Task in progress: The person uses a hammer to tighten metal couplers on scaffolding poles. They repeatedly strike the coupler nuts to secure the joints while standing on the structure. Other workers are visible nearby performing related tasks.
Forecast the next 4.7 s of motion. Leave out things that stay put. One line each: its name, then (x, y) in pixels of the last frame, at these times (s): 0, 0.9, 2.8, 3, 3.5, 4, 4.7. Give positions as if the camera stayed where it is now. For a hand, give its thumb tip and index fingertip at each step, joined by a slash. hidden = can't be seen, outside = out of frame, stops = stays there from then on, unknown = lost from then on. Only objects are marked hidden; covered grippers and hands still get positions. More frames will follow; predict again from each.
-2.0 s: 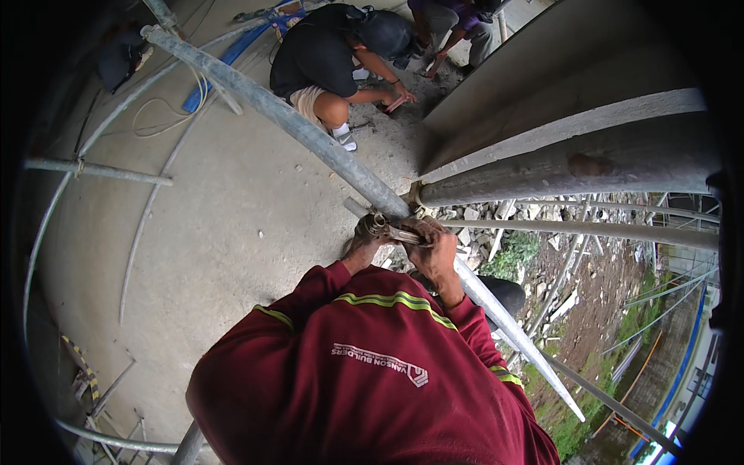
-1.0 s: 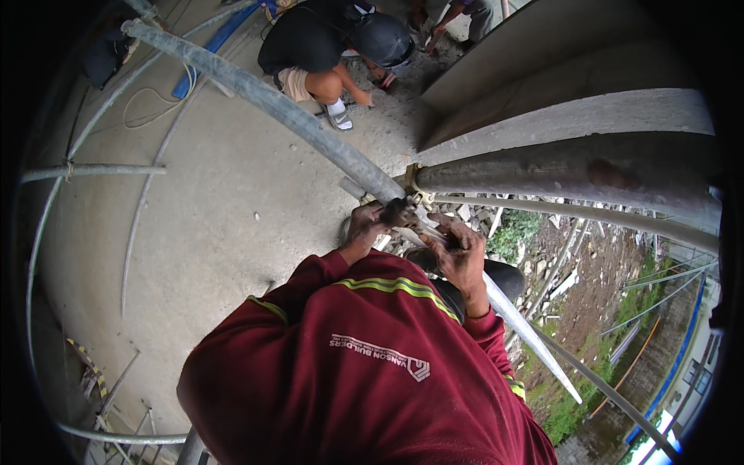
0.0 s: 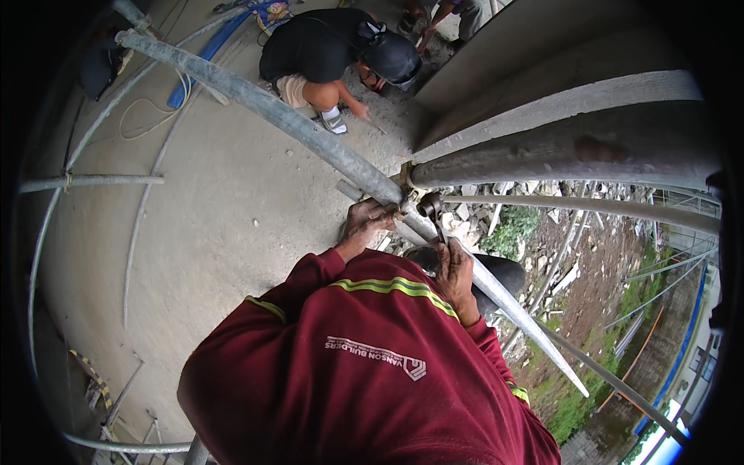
metal ratchet socket wrench: (437, 223) (481, 230) stops
left hand: (389, 217)/(392, 204) (381, 213)/(390, 201) (395, 219)/(378, 222) (393, 220)/(385, 228) (392, 217)/(383, 225) (396, 213)/(378, 215) (397, 215)/(379, 216)
right hand: (442, 246)/(438, 245) (464, 242)/(460, 240) (456, 245)/(456, 243) stops

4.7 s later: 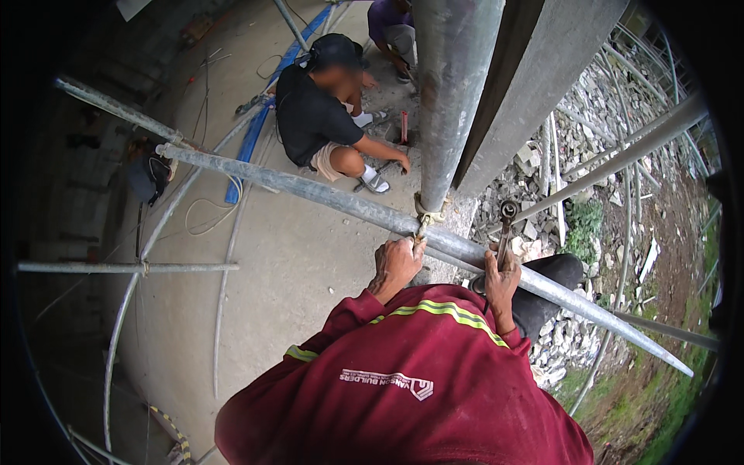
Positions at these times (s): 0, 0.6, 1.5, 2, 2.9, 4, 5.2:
metal ratchet socket wrench: (505, 235) (502, 231) (496, 235) (494, 234) (500, 233) (494, 234) (473, 198)
left hand: (425, 243)/(411, 249) (421, 237)/(402, 236) (409, 201)/(400, 193) (409, 202)/(399, 196) (416, 202)/(408, 194) (410, 203)/(402, 197) (455, 163)/(460, 174)
right hand: (489, 253)/(493, 249) (489, 251)/(494, 243) (485, 255)/(493, 244) (484, 255)/(493, 244) (491, 253)/(495, 243) (485, 257)/(492, 249) (480, 223)/(474, 203)

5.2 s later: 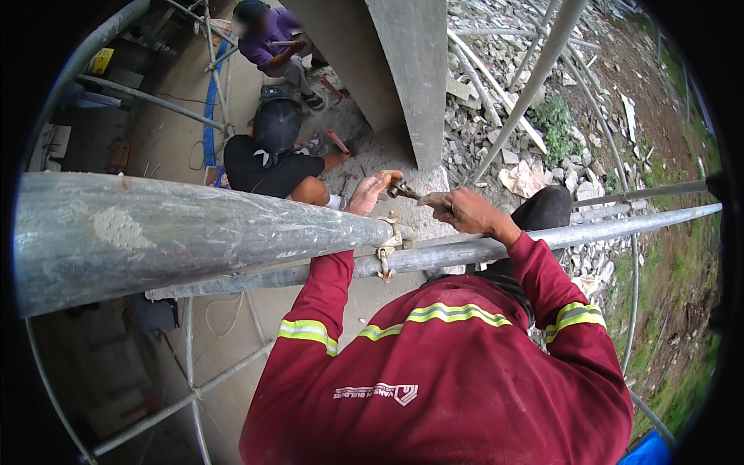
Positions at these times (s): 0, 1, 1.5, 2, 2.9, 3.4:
metal ratchet socket wrench: (418, 196) (429, 184) (284, 209) (331, 215) (429, 206) (335, 215)
left hand: (384, 173)/(397, 176) (383, 194)/(390, 197) (371, 199)/(368, 196) (349, 229)/(345, 218) (338, 268)/(332, 253) (344, 262)/(333, 245)
right hand: (439, 217)/(423, 201) (475, 171)/(461, 167) (292, 221)/(297, 208) (323, 227)/(297, 211) (470, 201)/(471, 206) (300, 227)/(298, 217)

